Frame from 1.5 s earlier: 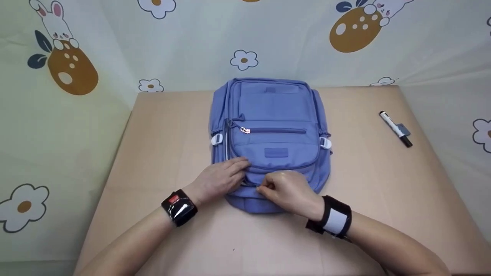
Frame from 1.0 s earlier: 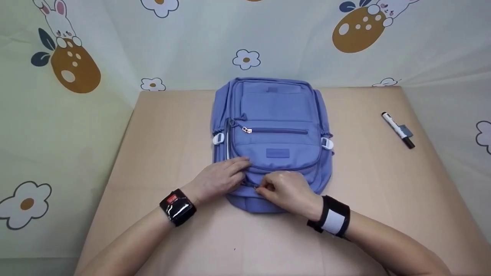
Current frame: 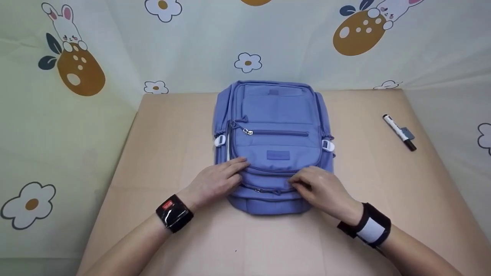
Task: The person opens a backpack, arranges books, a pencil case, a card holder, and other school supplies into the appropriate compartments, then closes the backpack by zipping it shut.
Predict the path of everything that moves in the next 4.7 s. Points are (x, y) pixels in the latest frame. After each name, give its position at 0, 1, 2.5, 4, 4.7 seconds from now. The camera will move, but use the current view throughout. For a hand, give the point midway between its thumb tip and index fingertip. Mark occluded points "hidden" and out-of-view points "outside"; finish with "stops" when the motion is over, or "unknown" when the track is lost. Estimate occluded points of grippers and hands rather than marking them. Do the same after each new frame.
left hand: (234, 180) (257, 188) (223, 181) (227, 181) (218, 155)
right hand: (289, 187) (291, 184) (294, 184) (269, 187) (268, 189)

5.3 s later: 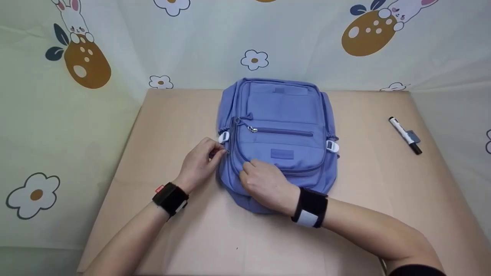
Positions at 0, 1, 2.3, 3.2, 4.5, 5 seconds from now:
left hand: (221, 153) (222, 143) (225, 118) (229, 120) (230, 125) (230, 128)
right hand: (245, 180) (240, 177) (240, 178) (241, 183) (247, 163) (250, 165)

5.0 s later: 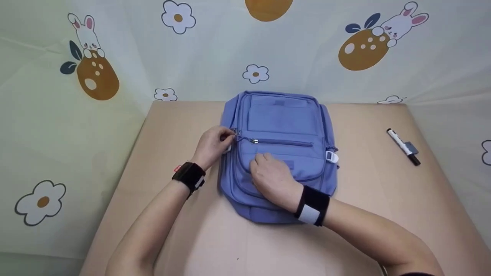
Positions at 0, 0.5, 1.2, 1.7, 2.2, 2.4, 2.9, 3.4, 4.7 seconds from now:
left hand: (231, 139) (230, 152) (230, 156) (230, 157) (237, 174) (241, 177) (241, 177) (240, 178) (266, 186)
right hand: (251, 174) (251, 176) (276, 183) (288, 182) (288, 181) (288, 182) (302, 182) (314, 180) (323, 172)

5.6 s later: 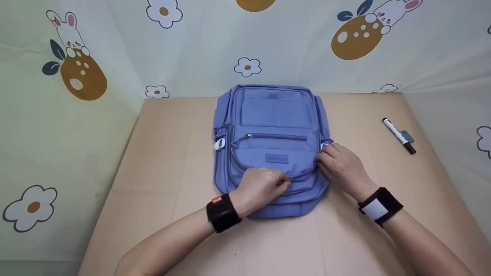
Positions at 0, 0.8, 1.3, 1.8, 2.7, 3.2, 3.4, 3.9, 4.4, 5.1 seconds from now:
left hand: (285, 184) (278, 185) (252, 174) (253, 174) (253, 175) (272, 176) (285, 178) (280, 176) stops
right hand: (315, 161) (315, 162) (317, 162) (298, 184) (321, 174) (321, 171) (320, 172) (320, 172) (325, 156) (322, 135)

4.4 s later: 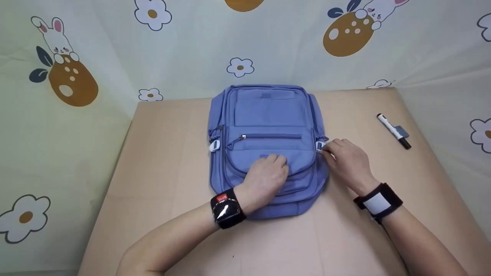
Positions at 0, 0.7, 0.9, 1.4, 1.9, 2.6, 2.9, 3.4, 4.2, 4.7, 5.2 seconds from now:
left hand: (278, 177) (276, 178) (275, 178) (276, 178) (271, 173) (241, 141) (238, 127) (238, 115) stops
right hand: (320, 154) (317, 133) (318, 133) (301, 170) (303, 165) (311, 135) (313, 121) (314, 114) (386, 131) (395, 139) (395, 142)

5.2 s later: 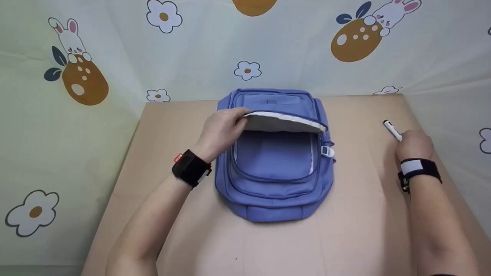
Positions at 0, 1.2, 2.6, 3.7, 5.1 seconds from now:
white marker with black cap: (399, 136) (300, 150) (287, 147) stops
small gray-blue eraser: (408, 139) (408, 139) (408, 139) hidden (397, 124)
right hand: (402, 148) (309, 147) (288, 153) (395, 137) (395, 125)

